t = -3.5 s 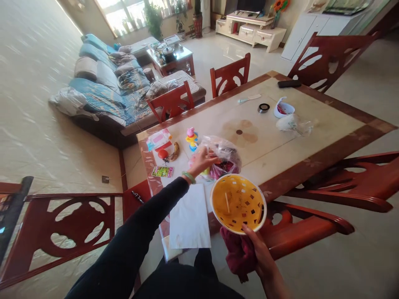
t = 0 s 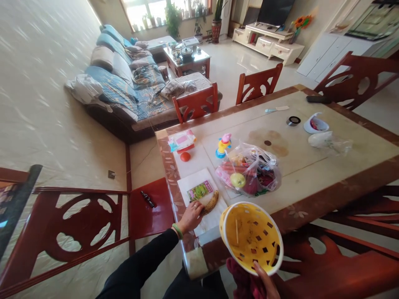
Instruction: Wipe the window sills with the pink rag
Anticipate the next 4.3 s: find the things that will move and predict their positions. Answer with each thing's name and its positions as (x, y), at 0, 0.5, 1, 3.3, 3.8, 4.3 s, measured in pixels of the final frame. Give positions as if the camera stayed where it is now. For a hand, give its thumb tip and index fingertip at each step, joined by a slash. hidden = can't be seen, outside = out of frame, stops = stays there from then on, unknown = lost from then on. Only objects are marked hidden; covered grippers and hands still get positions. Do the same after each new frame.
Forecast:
yellow perforated basket: hidden hidden (255, 241) hidden outside outside
pink rag: hidden hidden (250, 292) hidden outside hidden
red tomato: (185, 156) (186, 156) (194, 174) hidden hidden hidden
left hand: (203, 217)/(209, 208) (190, 159)/(190, 152) (192, 168)/(197, 172) unknown

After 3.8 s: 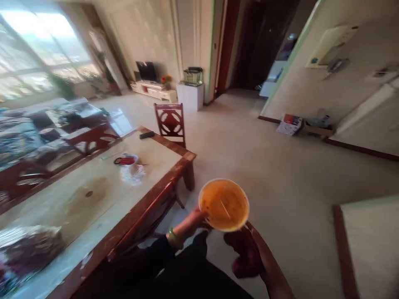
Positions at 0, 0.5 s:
yellow perforated basket: (224, 205) (251, 155)
pink rag: (244, 252) (305, 182)
left hand: (211, 215)/(213, 206) (244, 158)/(242, 156)
right hand: (256, 216)/(244, 211) (330, 177)/(307, 171)

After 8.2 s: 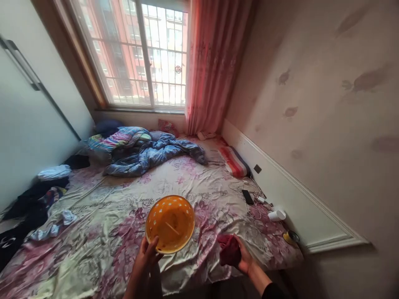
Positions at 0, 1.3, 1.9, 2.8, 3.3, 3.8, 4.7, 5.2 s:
yellow perforated basket: (170, 224) (165, 115) (168, 88) (166, 92) (173, 93) (177, 99) (174, 109) (174, 109)
pink rag: (229, 250) (199, 138) (181, 84) (176, 91) (193, 98) (194, 106) (191, 113) (190, 113)
pink curtain: (213, 68) (213, 68) (213, 68) (197, 72) (207, 96) (197, 108) stops
left hand: (160, 235)/(155, 232) (156, 112)/(155, 121) (164, 85)/(162, 92) (164, 90)/(162, 93) (172, 91)/(170, 94) (175, 97)/(173, 99) (172, 108)/(170, 110) (172, 110)/(170, 111)
right hand: (229, 236)/(224, 238) (204, 132)/(200, 136) (184, 82)/(180, 82) (178, 89)/(176, 89) (195, 96)/(193, 97) (195, 103)/(194, 107) (189, 114)/(189, 114) (190, 114)/(191, 114)

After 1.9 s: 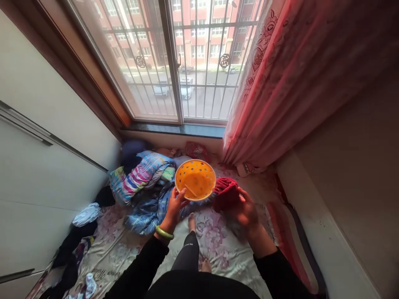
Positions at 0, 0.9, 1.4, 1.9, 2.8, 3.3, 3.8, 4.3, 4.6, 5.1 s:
yellow perforated basket: (195, 180) (196, 125) (210, 116) (214, 119) (209, 127) stops
pink rag: (226, 194) (214, 121) (242, 118) (241, 134) (233, 131) (232, 129) (234, 130) (227, 132) (228, 135) (229, 136)
pink curtain: (296, 87) (264, 77) (272, 117) (246, 133) stops
left hand: (187, 188)/(183, 186) (194, 127)/(190, 129) (207, 115)/(204, 119) (211, 119)/(208, 121) (205, 127)/(203, 129) (205, 129)/(203, 128) stops
right hand: (236, 187)/(225, 181) (217, 114)/(215, 115) (246, 113)/(241, 115) (243, 128)/(240, 132) (229, 132)/(230, 130) (232, 131)/(232, 130) (233, 130)/(236, 129) (224, 134)/(225, 132) (227, 137)/(227, 135) (244, 139)/(245, 140)

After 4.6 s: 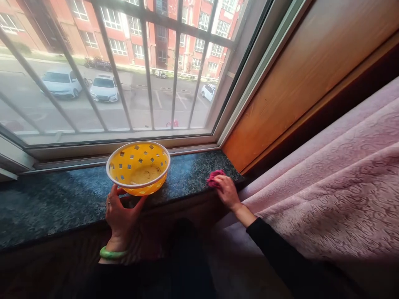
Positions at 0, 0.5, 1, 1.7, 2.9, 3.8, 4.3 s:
yellow perforated basket: (138, 168) (139, 167) (133, 169) (103, 178) hidden outside outside
pink rag: (216, 179) (215, 178) (215, 177) (210, 162) (196, 171) (79, 205) (71, 194)
left hand: (146, 194)/(116, 182) (147, 194)/(117, 182) (140, 196)/(109, 183) (93, 204)/(76, 197) unknown
right hand: (215, 187)/(212, 180) (249, 177)/(247, 177) (211, 170)/(214, 164) (211, 152)/(210, 148) (191, 175)/(191, 167) (80, 219)/(75, 206) (61, 217)/(65, 199)

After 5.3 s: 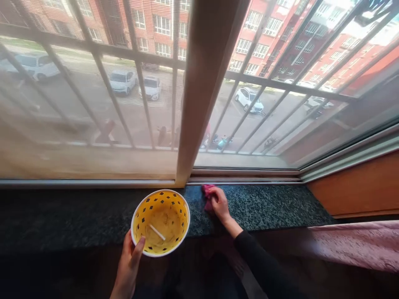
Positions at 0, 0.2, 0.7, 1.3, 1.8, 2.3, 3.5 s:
yellow perforated basket: (160, 223) (162, 224) (166, 216) (169, 214) (172, 211) (205, 206) (206, 209)
pink rag: (208, 196) (216, 182) (218, 196) (195, 178) (208, 176) (241, 179) (295, 180)
left hand: (144, 233)/(140, 225) (145, 236)/(140, 226) (157, 231)/(147, 222) (161, 228)/(153, 226) (167, 227)/(159, 224) (201, 219)/(188, 214) (207, 213)/(189, 211)
right hand: (216, 193)/(212, 189) (213, 182)/(214, 176) (224, 198)/(221, 190) (198, 176)/(194, 172) (207, 176)/(201, 171) (243, 177)/(238, 172) (301, 178)/(300, 173)

